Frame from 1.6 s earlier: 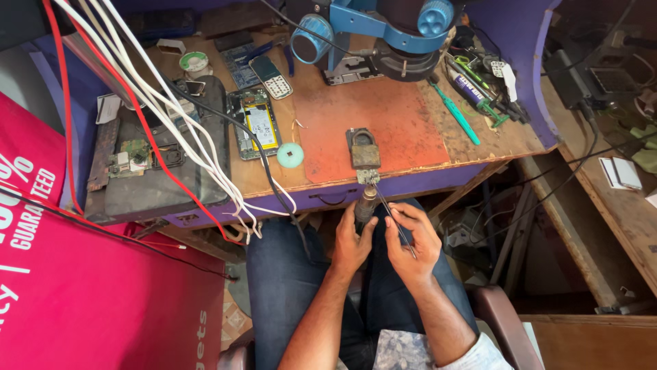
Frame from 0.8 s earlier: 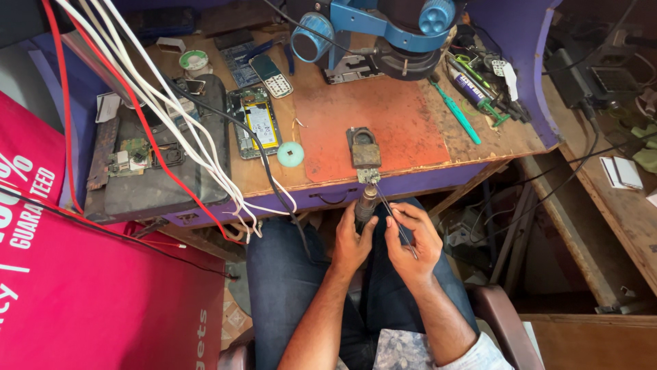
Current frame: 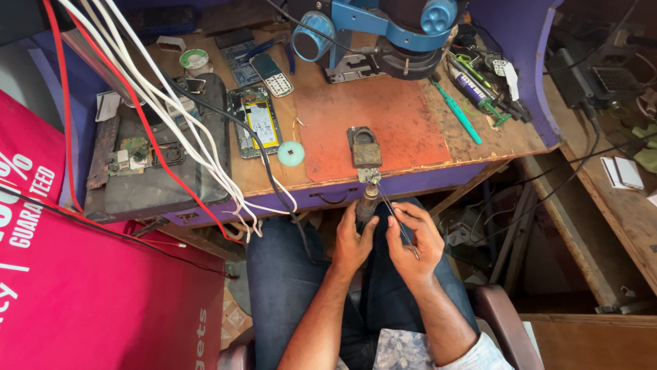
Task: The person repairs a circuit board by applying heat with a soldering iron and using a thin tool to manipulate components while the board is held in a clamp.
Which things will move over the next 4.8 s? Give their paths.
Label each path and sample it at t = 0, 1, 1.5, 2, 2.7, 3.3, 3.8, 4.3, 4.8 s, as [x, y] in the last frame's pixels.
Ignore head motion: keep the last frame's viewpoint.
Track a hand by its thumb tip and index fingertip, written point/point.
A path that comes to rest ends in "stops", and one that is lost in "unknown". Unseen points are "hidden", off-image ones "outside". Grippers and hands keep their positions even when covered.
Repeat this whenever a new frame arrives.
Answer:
hot air gun handpiece: [366, 207] [366, 208] [366, 208] [372, 232] [273, 245] hidden hidden hidden hidden
dark metal tweezers: [399, 223] [406, 219] [409, 214] [450, 184] [470, 161] [467, 196] [473, 202] [469, 183] [446, 147]
tiny silver board component: hidden hidden [379, 178] [417, 152] hidden hidden hidden hidden hidden
left hand: [376, 217]/[360, 198] [375, 218]/[360, 199] [375, 218]/[359, 199] [385, 241]/[371, 221] [320, 274]/[277, 227] unknown
right hand: [391, 217]/[397, 212] [399, 214]/[402, 207] [403, 211]/[406, 205] [455, 182]/[449, 182] [480, 153]/[477, 156] [486, 189]/[490, 185] [492, 183]/[496, 180] [491, 156]/[497, 151] [469, 134]/[472, 115]

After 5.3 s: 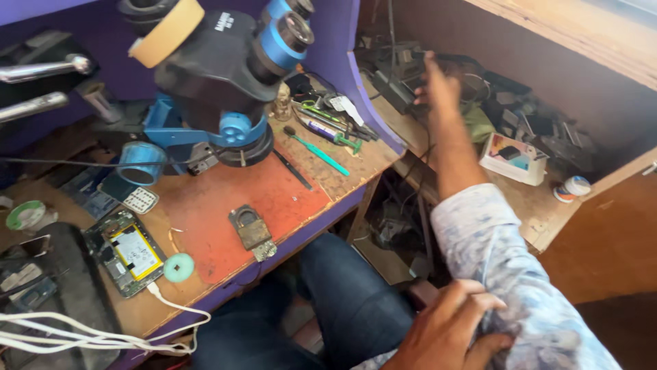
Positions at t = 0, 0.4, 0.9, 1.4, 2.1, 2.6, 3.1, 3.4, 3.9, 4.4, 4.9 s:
soldering iron: hidden hidden [379, 216] [333, 227] [383, 213] [419, 200] [415, 193] [415, 194] [413, 194] [362, 224] [318, 250]
left hand: [499, 347]/[489, 313] [490, 368]/[482, 358] [315, 344]/[310, 342] [299, 344]/[295, 341] [304, 354]/[310, 350] [296, 353]/[302, 346] [296, 352]/[303, 349] [297, 352]/[304, 348] [297, 352]/[304, 350] [302, 354]/[308, 344] [306, 363]/[309, 348]
right hand: [429, 55]/[438, 62] [437, 43]/[433, 50] [360, 203]/[346, 182] [306, 206]/[305, 202] [359, 187]/[361, 182] [409, 176]/[413, 167] [408, 172]/[410, 163] [408, 172]/[410, 164] [406, 173]/[407, 163] [337, 203]/[333, 192] [283, 257]/[279, 250]

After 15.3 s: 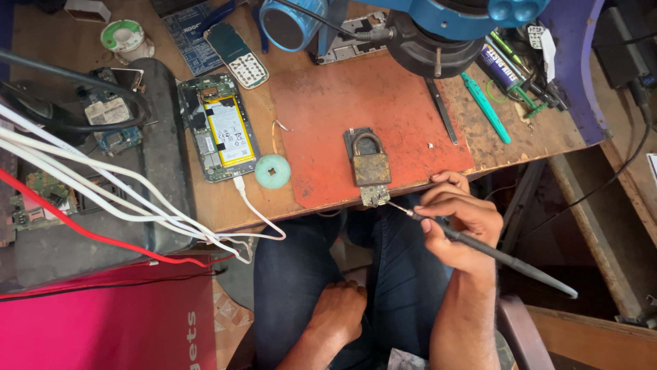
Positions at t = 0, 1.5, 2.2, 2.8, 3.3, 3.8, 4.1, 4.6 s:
soldering iron: [477, 246] [599, 220] [599, 219] [512, 229] [478, 241] stops
right hand: [419, 222]/[420, 213] [613, 188]/[625, 171] [613, 184]/[621, 170] [484, 198]/[489, 184] [429, 227]/[429, 215] stops

